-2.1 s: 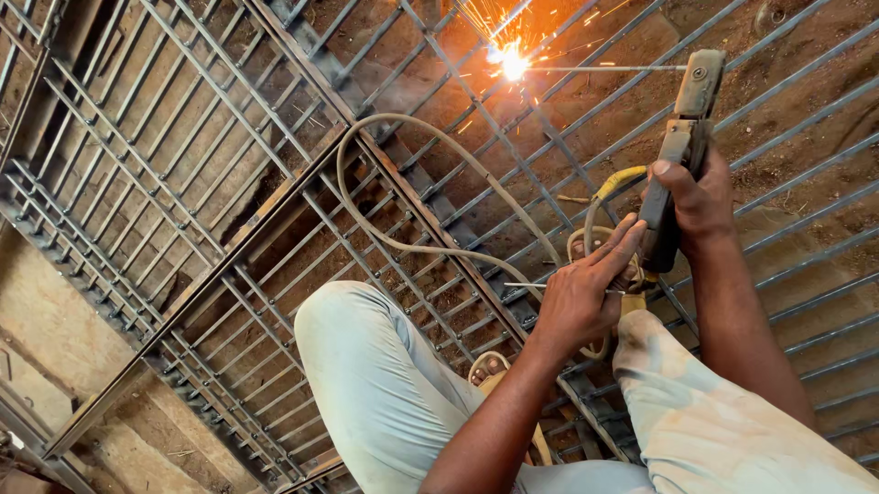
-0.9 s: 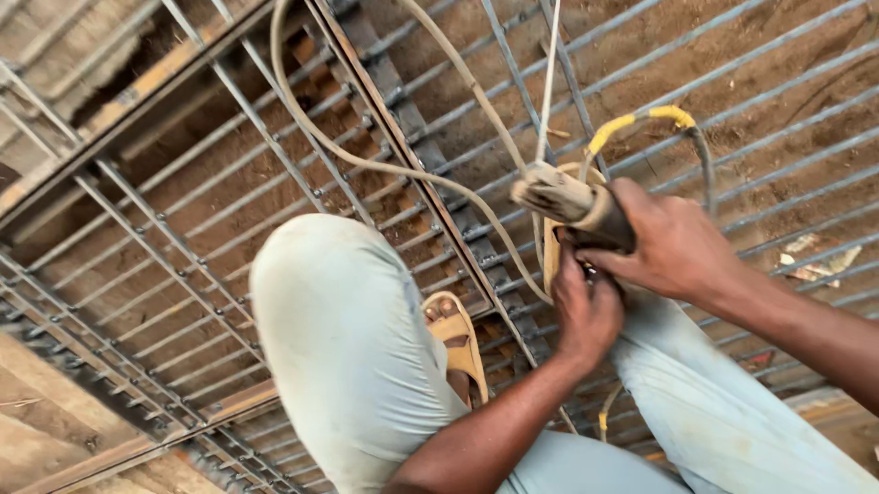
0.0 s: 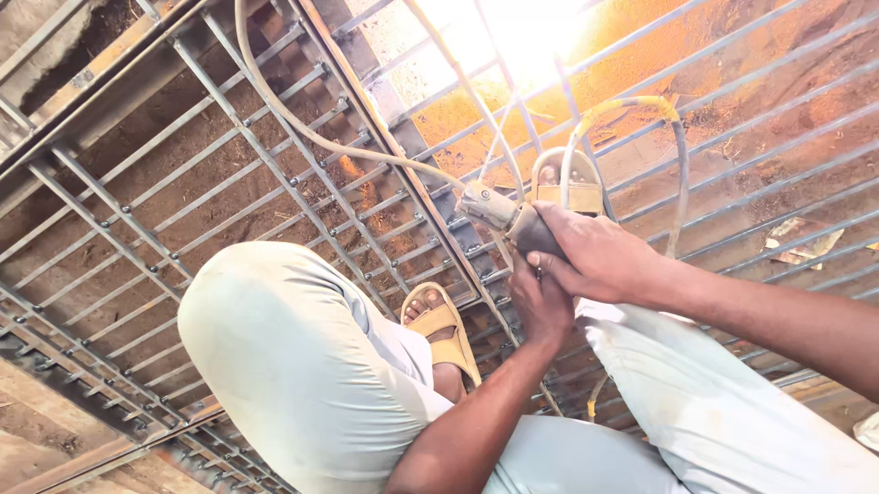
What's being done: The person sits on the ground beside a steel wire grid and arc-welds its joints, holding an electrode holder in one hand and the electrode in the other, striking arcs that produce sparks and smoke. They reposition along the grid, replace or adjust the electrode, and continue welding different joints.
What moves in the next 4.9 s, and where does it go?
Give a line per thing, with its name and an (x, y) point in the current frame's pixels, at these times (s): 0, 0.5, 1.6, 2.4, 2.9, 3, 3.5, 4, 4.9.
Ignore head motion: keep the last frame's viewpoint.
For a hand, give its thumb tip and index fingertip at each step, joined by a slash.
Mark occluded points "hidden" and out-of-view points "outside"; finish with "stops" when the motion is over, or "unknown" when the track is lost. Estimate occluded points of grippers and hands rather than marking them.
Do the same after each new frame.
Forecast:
welding electrode holder: (514, 220) (509, 218) (504, 213) (506, 207) (504, 206) (503, 206) (497, 242) (496, 228) (523, 211)
grey welding cable with yellow tape: (629, 102) (627, 102) (629, 102) (625, 103) (623, 106) (620, 106) (620, 104) (618, 103) (610, 106)
welding electrode with burnt tip: (496, 137) (499, 125) (503, 116) (498, 117) (497, 116) (496, 118) (470, 137) (470, 143) (484, 124)
left hand: (546, 252)/(542, 249) (546, 254)/(540, 243) (542, 247)/(537, 243) (538, 242)/(534, 244) (533, 236)/(532, 237) (534, 238)/(530, 233) (540, 271)/(536, 265) (533, 256)/(537, 252) (546, 251)/(559, 248)
right hand: (535, 260)/(535, 201) (531, 257)/(534, 206) (526, 253)/(531, 199) (524, 246)/(534, 199) (525, 245)/(526, 195) (525, 246)/(526, 195) (527, 277)/(517, 223) (524, 261)/(521, 214) (548, 257)/(552, 209)

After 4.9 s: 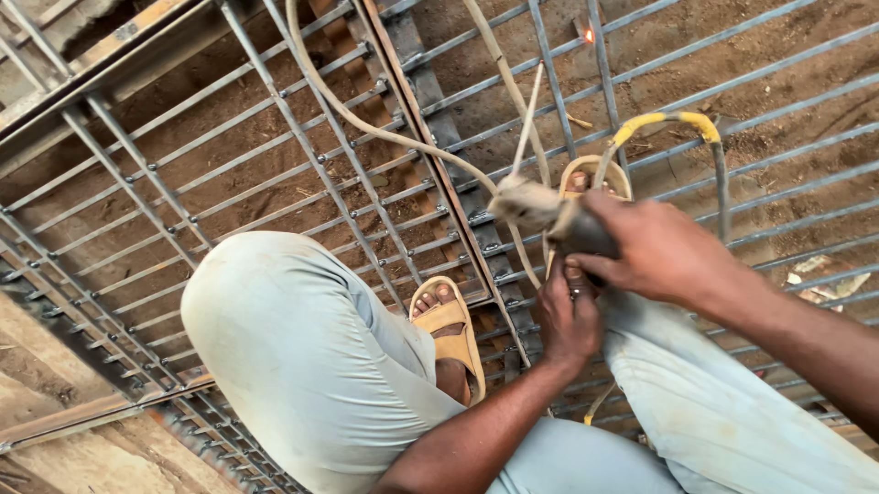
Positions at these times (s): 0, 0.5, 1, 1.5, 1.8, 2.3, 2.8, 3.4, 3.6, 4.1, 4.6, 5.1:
welding electrode holder: (556, 217) (669, 177) (542, 222) (548, 237) (550, 235) (650, 189) (574, 229) (567, 237) (567, 235) (572, 231) (570, 232) (636, 198)
grey welding cable with yellow tape: (666, 117) (700, 111) (679, 112) (678, 112) (677, 112) (682, 111) (676, 116) (680, 118) (677, 119) (677, 118) (680, 116) (692, 117)
welding electrode with burnt tip: (527, 121) (572, 79) (505, 104) (522, 141) (524, 133) (567, 85) (532, 123) (528, 157) (530, 145) (529, 133) (533, 132) (535, 138)
left hand: (575, 261)/(587, 259) (618, 261)/(618, 238) (568, 263)/(586, 271) (570, 265)/(579, 280) (572, 265)/(581, 279) (616, 265)/(609, 246) (609, 275)/(606, 271) (600, 273)/(602, 281) (597, 273)/(601, 279) (597, 271)/(600, 276) (597, 270)/(600, 279) (610, 264)/(608, 240)
right hand: (577, 267)/(587, 218) (627, 246)/(639, 169) (578, 265)/(581, 212) (584, 276)/(587, 232) (584, 276)/(592, 233) (619, 259)/(624, 189) (611, 275)/(612, 216) (603, 281)/(602, 229) (603, 279)/(610, 231) (601, 275)/(608, 230) (595, 277)/(609, 228) (626, 265)/(632, 200)

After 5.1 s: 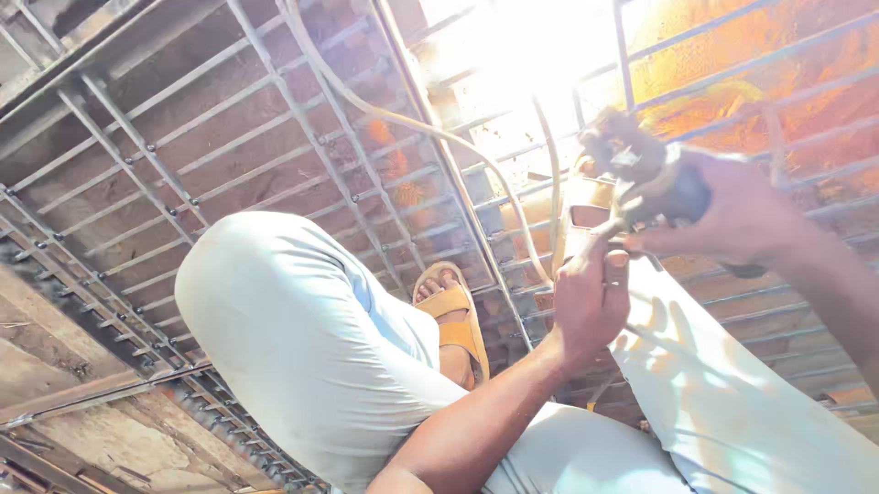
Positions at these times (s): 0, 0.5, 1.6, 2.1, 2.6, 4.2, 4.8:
welding electrode holder: (651, 178) (593, 207) (587, 200) (583, 197) (584, 193) hidden outside
grey welding cable with yellow tape: (714, 91) (698, 93) (699, 92) (700, 91) (701, 91) hidden outside
welding electrode with burnt tip: (545, 116) (547, 122) (543, 109) (541, 110) (538, 110) hidden (787, 288)
left hand: (621, 248)/(620, 223) (611, 253)/(614, 255) (602, 243)/(609, 252) (599, 242)/(610, 247) (599, 237)/(611, 243) outside outside
right hand: (638, 248)/(647, 181) (604, 260)/(618, 194) (595, 256)/(605, 185) stops

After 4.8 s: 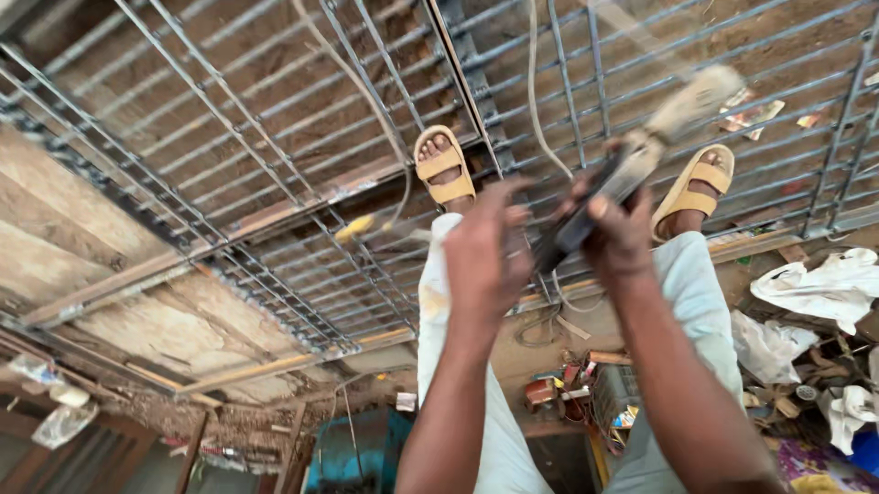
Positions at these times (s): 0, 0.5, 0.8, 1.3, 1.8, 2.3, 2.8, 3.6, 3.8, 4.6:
welding electrode holder: (625, 172) (625, 84) (607, 80) (605, 78) (605, 77) (601, 78) (597, 77) (622, 80) stops
grey welding cable with yellow tape: (357, 226) (503, 95) stops
left hand: (512, 226)/(518, 185) (618, 196)/(615, 149) (619, 183)/(609, 153) (616, 180)/(600, 160) (614, 179)/(597, 161) stops
right hand: (594, 205)/(609, 150) (605, 92)/(633, 49) (590, 76)/(620, 36) (592, 69)/(611, 40) (593, 68)/(611, 37) (590, 67)/(609, 37) (586, 66)/(607, 35) (621, 64)/(643, 29) (621, 63)/(637, 35) (623, 56)/(636, 38)

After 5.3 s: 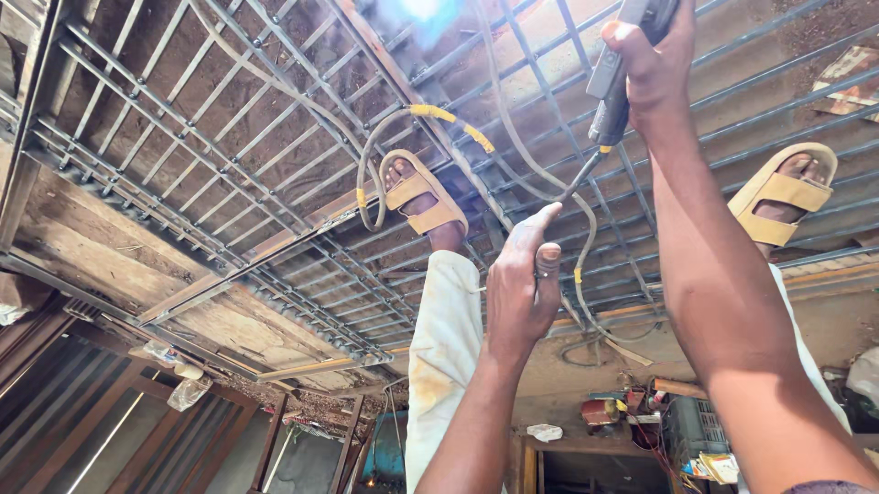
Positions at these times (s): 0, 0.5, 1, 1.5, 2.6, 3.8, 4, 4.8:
welding electrode holder: (622, 62) (624, 60) (622, 67) (598, 95) (539, 92) (528, 90) stops
thin welding electrode rod: (479, 290) (481, 289) (478, 288) hidden (652, 229) (646, 224) stops
left hand: (555, 239)/(553, 205) (558, 237)/(555, 204) (547, 238)/(544, 203) (558, 169)/(549, 142) (564, 131)/(592, 119) (558, 129)/(589, 124) (553, 126)/(587, 118) (554, 125)/(584, 117)
right hand: (617, 30)/(641, 2) (616, 32)/outside (607, 49)/outside (543, 130)/(601, 58) (543, 130)/(561, 84) (536, 123)/(550, 80) stops

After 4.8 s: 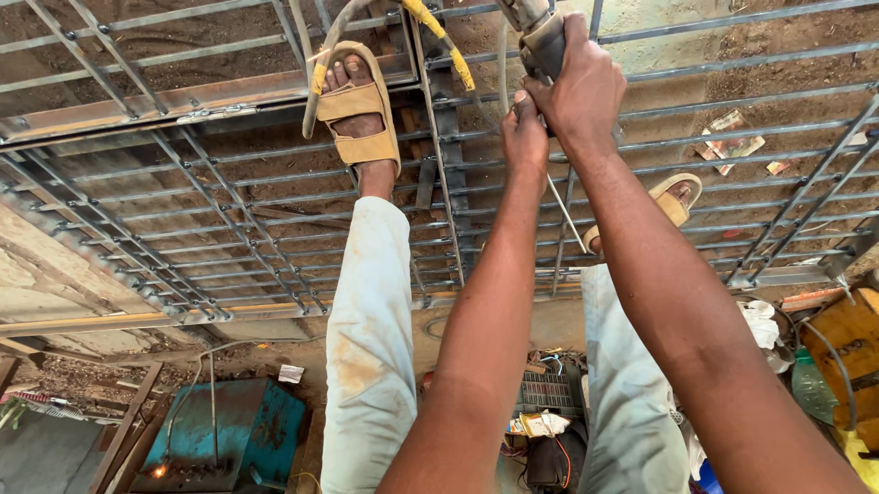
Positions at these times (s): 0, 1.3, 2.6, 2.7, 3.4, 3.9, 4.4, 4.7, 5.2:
welding electrode holder: (537, 34) (640, 281) (516, 35) (515, 36) (511, 34) (511, 27) stops
grey welding cable with yellow tape: (442, 36) hidden (443, 137) stops
thin welding electrode rod: (566, 213) hidden (550, 212) (549, 214) (544, 212) stops
right hand: (526, 78)/(568, 32) (573, 297)/(630, 260) (507, 83)/(542, 28) (507, 85)/(541, 30) (503, 82)/(538, 24) (504, 77)/(535, 21) (499, 76)/(533, 23) (500, 76)/(535, 24) (499, 73)/(537, 10)

